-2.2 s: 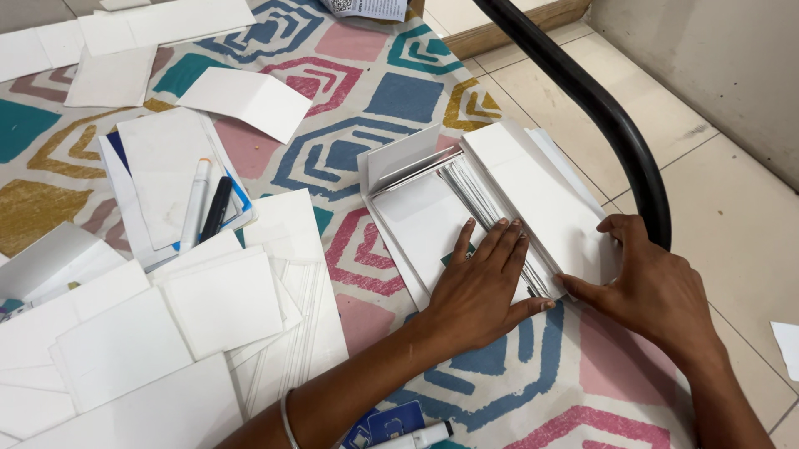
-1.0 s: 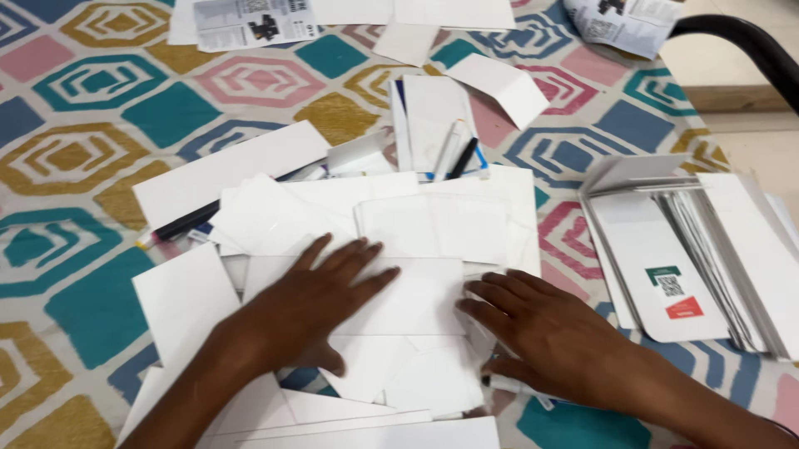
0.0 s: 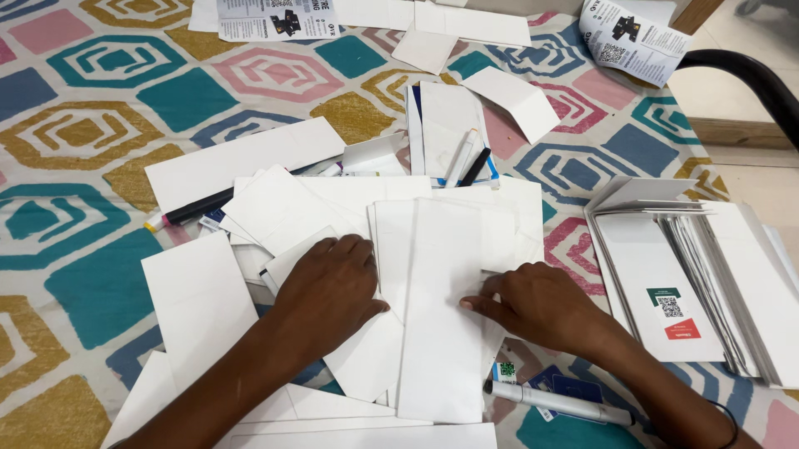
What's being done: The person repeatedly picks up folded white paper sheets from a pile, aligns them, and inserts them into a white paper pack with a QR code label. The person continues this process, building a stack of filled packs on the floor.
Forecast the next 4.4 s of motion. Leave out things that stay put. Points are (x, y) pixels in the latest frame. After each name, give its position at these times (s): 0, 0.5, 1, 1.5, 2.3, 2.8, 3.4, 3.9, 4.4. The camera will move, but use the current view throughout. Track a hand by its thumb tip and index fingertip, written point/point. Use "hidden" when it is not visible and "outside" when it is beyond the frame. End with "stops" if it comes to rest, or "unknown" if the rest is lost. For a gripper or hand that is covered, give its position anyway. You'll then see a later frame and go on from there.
first bunch of folded white sheets: (434, 306) (416, 310) (453, 244) (511, 239) (435, 219) (400, 269) (331, 279) (473, 314) outside
left hand: (381, 312)/(356, 284) (387, 298)/(370, 257) (422, 270)/(384, 177) (451, 296)/(456, 243) (464, 332)/(444, 254) (442, 402)/(456, 256) (360, 286)/(289, 233) (405, 216)/(384, 177) (778, 329)/(735, 247)
right hand: (467, 303)/(492, 311) (438, 305)/(453, 313) (488, 264)/(487, 248) (482, 269)/(471, 244) (421, 352)/(453, 242) (419, 398)/(426, 273) (405, 432)/(426, 257) outside/(566, 328) (782, 357)/outside

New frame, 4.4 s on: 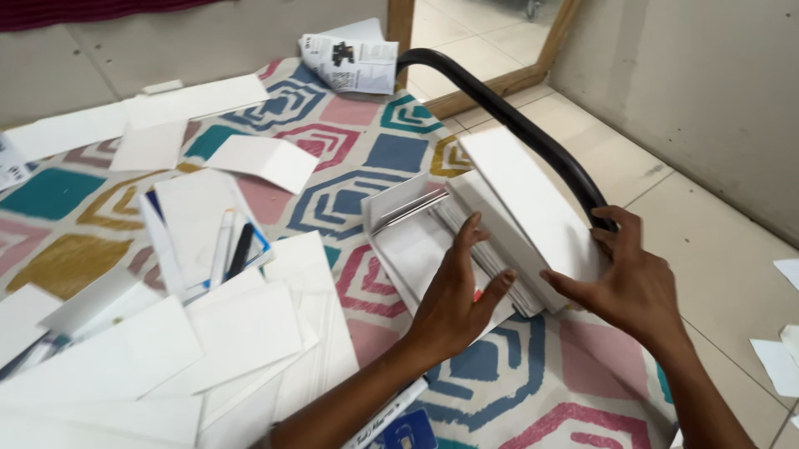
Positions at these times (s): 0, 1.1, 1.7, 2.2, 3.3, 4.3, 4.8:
first bunch of folded white sheets: (531, 212) (513, 212) (499, 217) (431, 272) stops
second bunch of folded white sheets: (100, 380) (100, 380) (100, 380) (100, 380) (210, 392) (205, 387) (200, 384)
left hand: (510, 276)/(470, 215) (529, 278)/(486, 217) (526, 279)/(489, 219) (407, 415)/(406, 341) outside/(63, 383) outside/(89, 384) outside/(93, 389)
right hand: (545, 281)/(608, 211) (528, 283)/(572, 220) (524, 284)/(555, 231) (463, 355)/(445, 283) (181, 443)/(182, 360) (154, 439)/(168, 367) (180, 408)/(213, 377)

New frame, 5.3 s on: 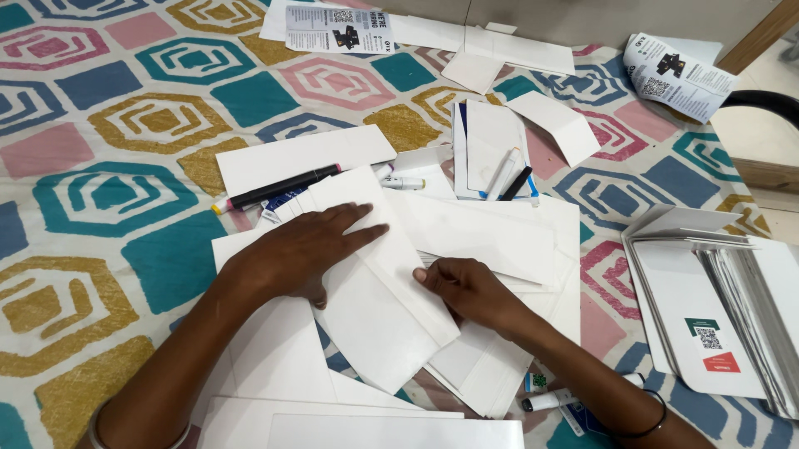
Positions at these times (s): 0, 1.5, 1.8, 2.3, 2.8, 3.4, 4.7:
second bunch of folded white sheets: (368, 274) (501, 273) (497, 273) (388, 218) (438, 220) (416, 256) outside
left hand: (309, 307)/(385, 227) (471, 306)/(465, 263) (467, 311)/(467, 275) (453, 287)/(442, 278) (463, 330)/(434, 239) (448, 358)/(461, 214) outside
right hand: (413, 273)/(423, 298) (467, 312)/(460, 280) (463, 311)/(457, 290) (422, 354)/(487, 246) (461, 373)/(481, 255) (463, 433)/(458, 295) outside

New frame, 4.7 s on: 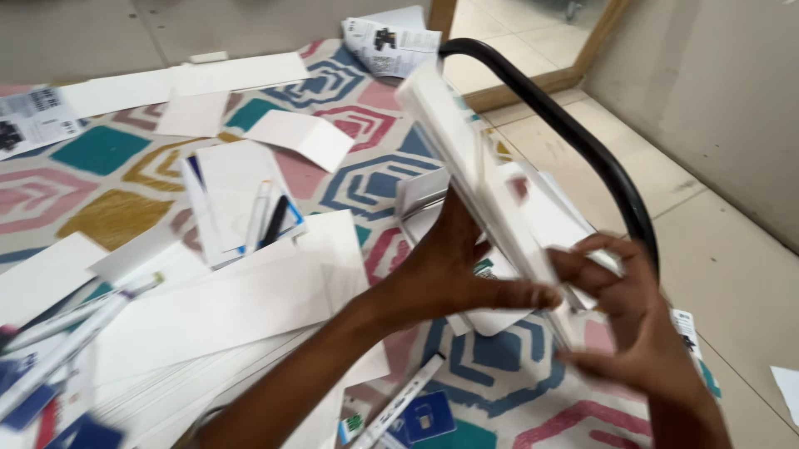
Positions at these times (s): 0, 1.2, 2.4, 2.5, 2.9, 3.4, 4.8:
second bunch of folded white sheets: (493, 206) (544, 198) (541, 199) (541, 198) (543, 207) (473, 267) (473, 267)
left hand: (524, 314)/(476, 167) (566, 296)/(538, 248) (567, 299)/(537, 246) (568, 299)/(537, 247) (573, 302)/(542, 250) (407, 367)/(403, 313) (210, 365)/(197, 276)
right hand: (560, 355)/(581, 245) (570, 274)/(618, 221) (562, 277)/(609, 225) (561, 277)/(608, 225) (567, 277)/(609, 226) (453, 336)/(445, 274) (316, 322)/(277, 248)

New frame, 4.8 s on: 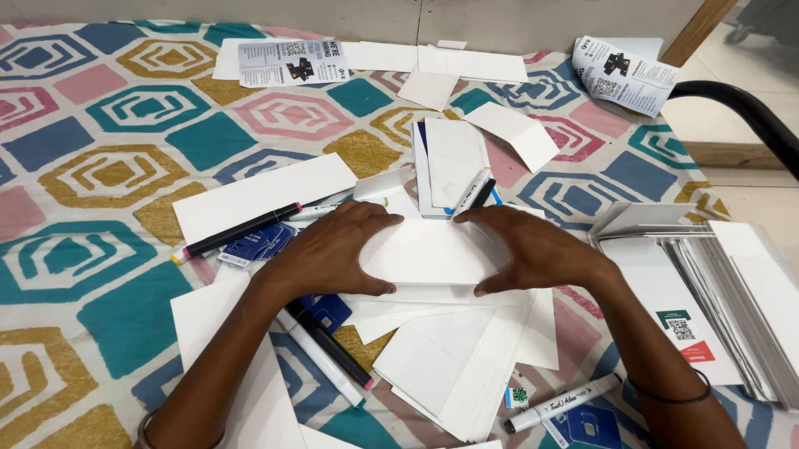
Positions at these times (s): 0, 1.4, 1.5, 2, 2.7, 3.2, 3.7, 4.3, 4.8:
third bunch of folded white sheets: (424, 252) (451, 203) (425, 226) (408, 259) (393, 265) (380, 265) (378, 270) (356, 252) (552, 330)
left hand: (384, 297)/(391, 221) (400, 279)/(349, 79) (409, 301)/(380, 122) (425, 358)/(441, 198) (412, 334)/(425, 245) (348, 282)/(337, 232) (343, 267)/(315, 225) (296, 218)/(271, 188) (501, 284)/(474, 248)
right hand: (480, 298)/(460, 220) (421, 318)/(418, 216) (413, 333)/(404, 231) (414, 380)/(391, 270) (396, 387)/(384, 283) (402, 389)/(384, 252) (415, 389)/(383, 250) (431, 392)/(394, 245) outside/(602, 354)

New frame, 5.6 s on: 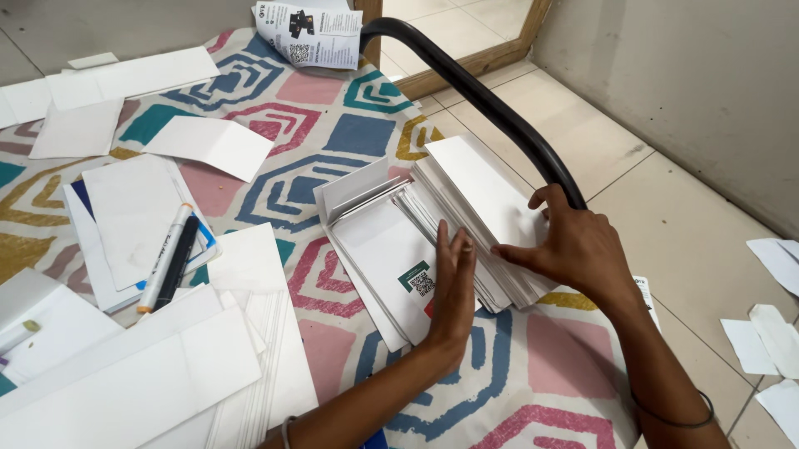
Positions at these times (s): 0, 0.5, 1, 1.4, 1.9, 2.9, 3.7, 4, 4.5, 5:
third bunch of folded white sheets: (489, 206) (477, 212) (473, 212) (473, 212) (475, 212) (471, 209) (472, 216) stops
fourth bunch of folded white sheets: (125, 380) (125, 380) (125, 380) (125, 380) (125, 380) (125, 380) (125, 380) (125, 380) (100, 405) (100, 415)
left hand: (469, 246)/(441, 225) (460, 243)/(439, 223) (461, 245)/(439, 223) (463, 246)/(441, 222) (467, 246)/(460, 230) (477, 244)/(462, 230) (444, 318)/(435, 271) (226, 420)/(224, 368) outside/(85, 351) (99, 436)/(91, 357)
right hand: (496, 256)/(538, 209) (489, 264)/(530, 218) (490, 264)/(532, 215) (490, 265)/(530, 213) (488, 263)/(529, 213) (485, 259)/(521, 208) (435, 308)/(423, 249) (265, 391)/(241, 316) (227, 378)/(169, 297) (241, 378)/(176, 307)

